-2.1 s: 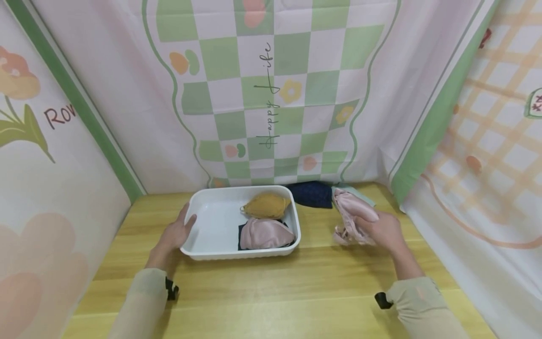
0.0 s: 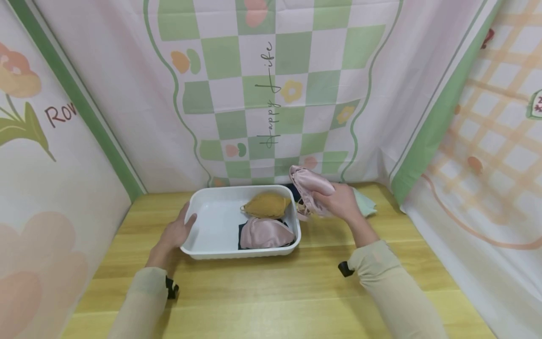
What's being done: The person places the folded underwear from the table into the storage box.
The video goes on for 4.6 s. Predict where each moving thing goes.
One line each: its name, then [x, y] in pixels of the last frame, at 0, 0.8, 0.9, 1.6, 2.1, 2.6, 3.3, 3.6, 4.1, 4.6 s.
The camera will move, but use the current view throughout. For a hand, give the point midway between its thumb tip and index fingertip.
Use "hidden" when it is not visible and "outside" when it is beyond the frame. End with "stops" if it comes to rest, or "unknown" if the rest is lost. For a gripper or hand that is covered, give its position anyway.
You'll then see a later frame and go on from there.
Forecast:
pink satin folded bra: [310, 186] [290, 178] [286, 177] [268, 175] [263, 198] [265, 200] [269, 203] stops
right hand: [329, 194] [308, 184] [306, 183] [288, 181] [283, 195] [284, 198] [292, 184] [296, 183] [301, 181] [310, 179]

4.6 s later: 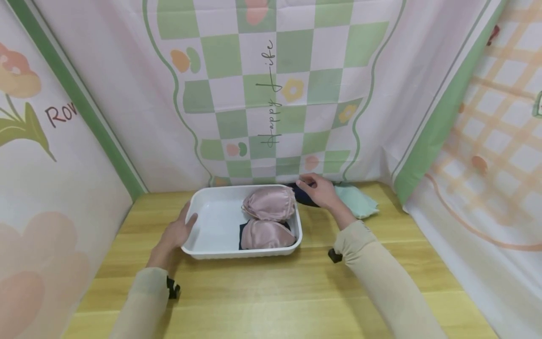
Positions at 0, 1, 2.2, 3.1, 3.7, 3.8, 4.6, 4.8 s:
mint green folded bra: [357, 202] [357, 202] [357, 202] [357, 202] [357, 202] [357, 202] [348, 194] [347, 193]
right hand: [311, 179] [326, 178] [345, 181] [356, 184] [363, 187] [364, 188] [368, 197] [366, 200]

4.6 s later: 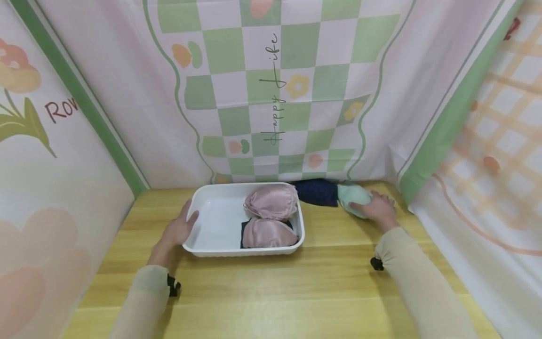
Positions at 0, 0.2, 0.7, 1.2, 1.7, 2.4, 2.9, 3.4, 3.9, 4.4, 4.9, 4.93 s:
mint green folded bra: [354, 199] [353, 198] [353, 198] [354, 199] [357, 197] [353, 188] [341, 180] [319, 176] [296, 175] [270, 177] [254, 182] [253, 182]
right hand: [373, 197] [371, 200] [370, 207] [372, 208] [374, 205] [367, 198] [356, 189] [336, 185] [315, 184] [295, 189] [277, 191] [276, 191]

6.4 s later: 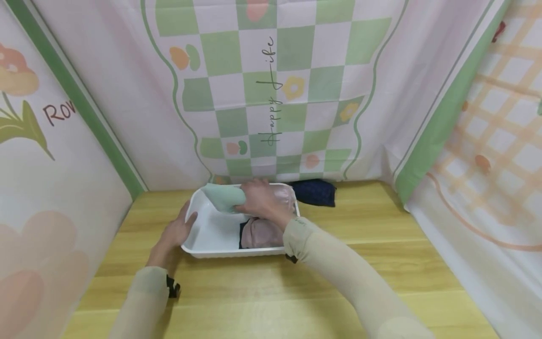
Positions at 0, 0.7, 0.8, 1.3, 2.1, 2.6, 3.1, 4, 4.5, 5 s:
mint green folded bra: [224, 197] [218, 202] [218, 201] [217, 207] [220, 217] stops
right hand: [250, 202] [243, 206] [243, 206] [242, 208] [240, 206] [237, 204] [241, 201] [253, 190] [260, 186] [267, 184]

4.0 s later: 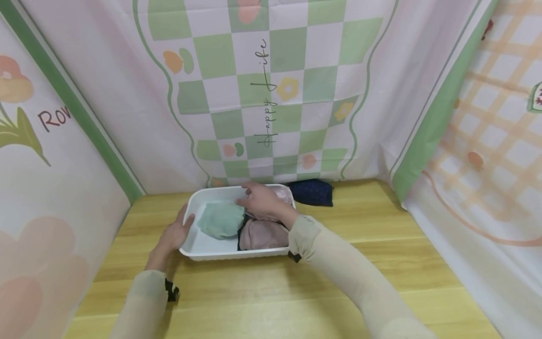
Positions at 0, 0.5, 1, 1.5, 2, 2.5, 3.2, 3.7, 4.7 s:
right hand: [250, 192] [256, 187] [264, 185] [270, 181] [278, 177] [286, 173] [302, 170] [312, 172] [327, 183]

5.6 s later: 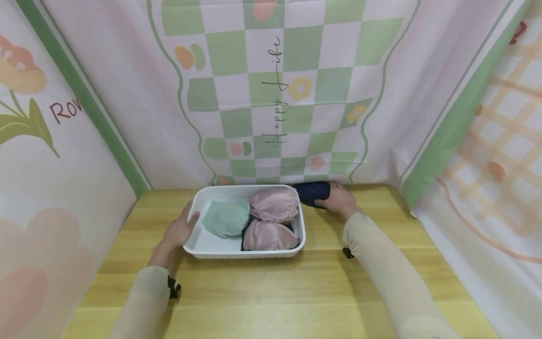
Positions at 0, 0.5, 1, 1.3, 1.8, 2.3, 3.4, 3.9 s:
right hand: [334, 191] [333, 197] [333, 202] [332, 204] [332, 204] [333, 203] [336, 200] [337, 197]

